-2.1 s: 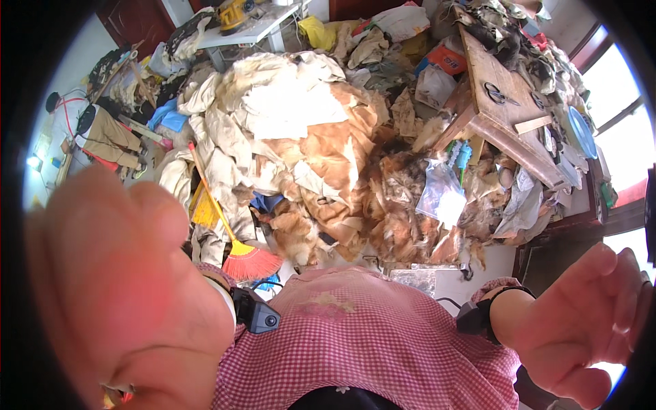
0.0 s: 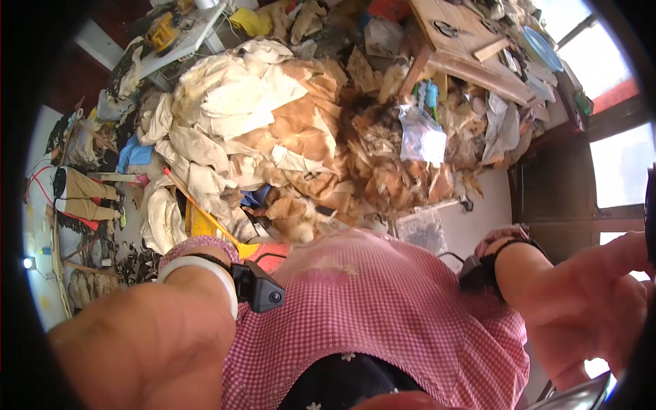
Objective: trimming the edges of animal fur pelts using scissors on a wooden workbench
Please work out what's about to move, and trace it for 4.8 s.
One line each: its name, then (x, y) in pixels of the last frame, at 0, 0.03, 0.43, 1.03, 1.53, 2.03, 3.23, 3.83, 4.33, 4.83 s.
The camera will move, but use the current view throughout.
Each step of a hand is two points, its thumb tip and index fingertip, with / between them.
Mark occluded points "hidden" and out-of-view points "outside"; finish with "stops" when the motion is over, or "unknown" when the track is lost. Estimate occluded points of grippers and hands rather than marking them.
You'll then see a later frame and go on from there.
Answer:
left hand: (110, 408)/(95, 389) outside/(100, 393) outside (134, 409)/(123, 402) (111, 377)/(113, 378) (104, 325)/(118, 294) (116, 194)/(129, 182) (108, 213)/(118, 202) (112, 225)/(121, 217) (118, 187)/(128, 181)

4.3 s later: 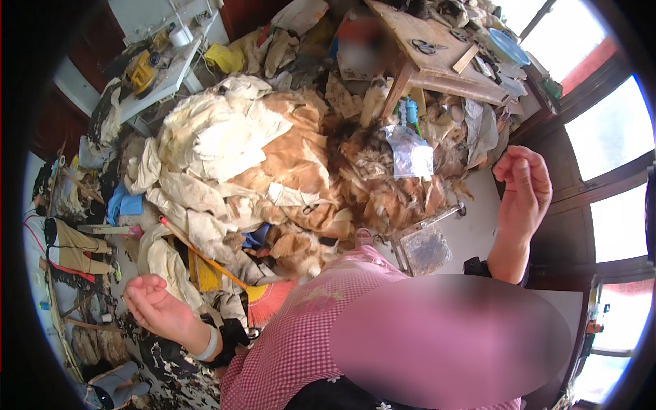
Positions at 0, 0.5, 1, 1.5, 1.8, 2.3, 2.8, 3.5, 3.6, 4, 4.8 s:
left hand: (130, 291)/(139, 281) (132, 247)/(144, 238) (197, 108)/(209, 109) (244, 39)/(253, 46) (279, 7)/(286, 12) outside outside outside outside outside (384, 4)/(385, 3)
right hand: (523, 159)/(513, 149) (458, 86)/(452, 84) (422, 72)/(427, 67) (417, 78)/(425, 70) (418, 78)/(426, 70) (422, 76)/(431, 72) (426, 81)/(434, 78) (416, 79)/(434, 72) (415, 79)/(434, 73) (412, 80)/(434, 75) (415, 77)/(429, 76)

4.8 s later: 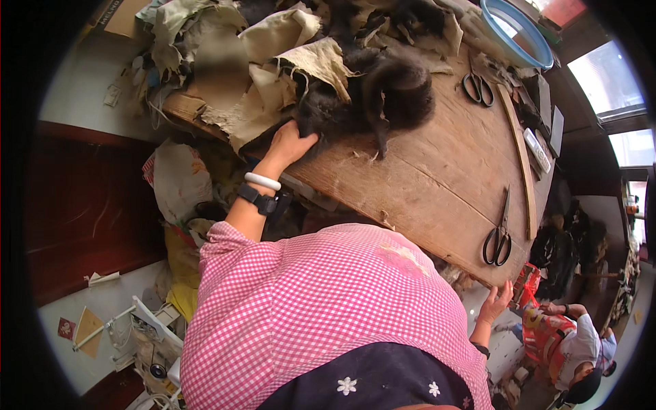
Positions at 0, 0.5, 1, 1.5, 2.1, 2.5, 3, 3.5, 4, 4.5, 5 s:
left hand: (316, 136)/(305, 119) (293, 172)/(295, 160) (266, 157)/(264, 128) (276, 144)/(274, 114) (356, 125)/(358, 106) (352, 209)/(359, 199) (307, 158)/(315, 129) (309, 167)/(319, 140) (307, 118)/(305, 89) (333, 170)/(335, 164) (312, 175)/(330, 163)
right hand: (496, 288)/(509, 279) (411, 171)/(419, 148) (415, 127)/(416, 123) (498, 210)/(503, 205) (424, 232)/(446, 203) (429, 231)/(445, 208) (476, 207)/(468, 197) (492, 233)/(493, 227) (435, 221)/(454, 189) (427, 220)/(450, 178) (432, 218)/(452, 178)

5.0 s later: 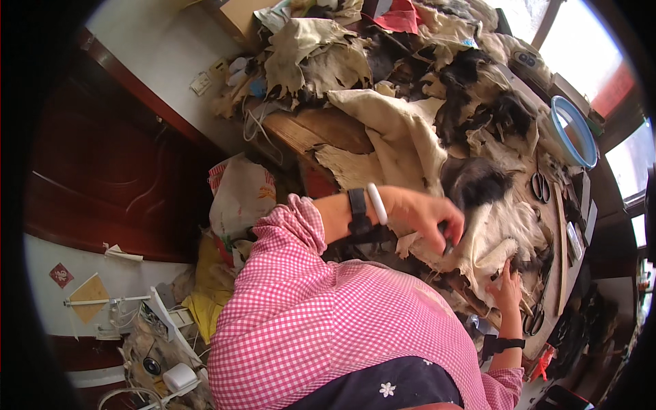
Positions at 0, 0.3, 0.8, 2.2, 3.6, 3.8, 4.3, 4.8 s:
left hand: (440, 246)/(453, 239) (421, 76)/(404, 36) (374, 127)/(354, 100) (344, 166)/(337, 161) (379, 188)/(378, 173) (366, 186)/(364, 178) (358, 178)/(354, 175) (356, 177)/(351, 174)

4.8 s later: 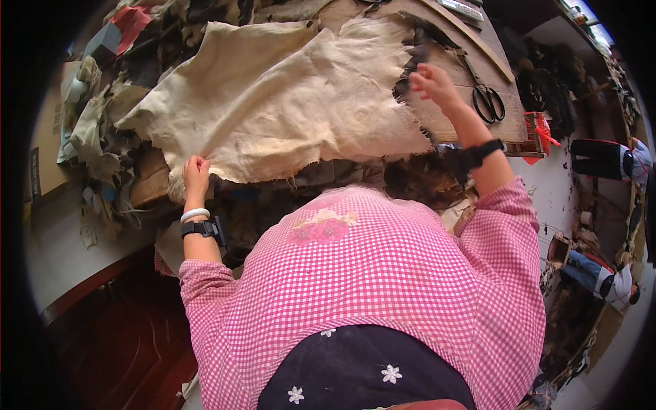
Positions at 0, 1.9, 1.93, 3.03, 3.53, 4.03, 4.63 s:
dark fur pelt with cream underside: (282, 102) (282, 102) (282, 102) (303, 94) (285, 97) (300, 88) (297, 88)
left hand: (207, 161)/(203, 163) (219, 176)/(215, 177) (219, 176)/(215, 177) (243, 173)/(238, 175) (179, 143)/(155, 145) (179, 125)/(162, 128) (184, 123)/(173, 121)
right hand: (411, 73)/(413, 75) (433, 84)/(443, 85) (432, 82)/(440, 84) (470, 15)/(468, 14) (398, 114)/(387, 76) unknown

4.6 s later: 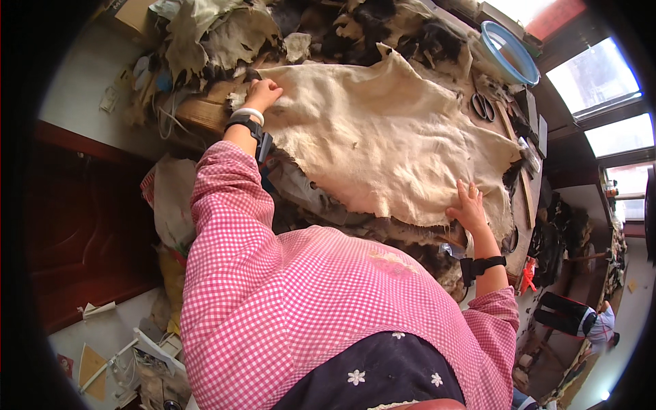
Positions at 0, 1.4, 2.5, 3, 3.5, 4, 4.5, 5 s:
dark fur pelt with cream underside: (381, 138) (395, 153) (415, 160) (421, 167) (442, 154) (471, 164) (478, 192) (465, 167)
left hand: (281, 91)/(270, 80) (276, 135)/(269, 117) (374, 143)/(371, 141) (380, 159)/(385, 152) (436, 122)/(441, 94) (495, 153)/(503, 130) (471, 172)/(487, 139) (482, 112)/(491, 106)
right hand: (449, 212)/(460, 181) (451, 212)/(461, 181) (451, 208)/(458, 183) (432, 192)/(435, 169) (436, 166)/(422, 128) (514, 178)/(520, 154) (514, 208)/(515, 197) (509, 180)/(510, 173)

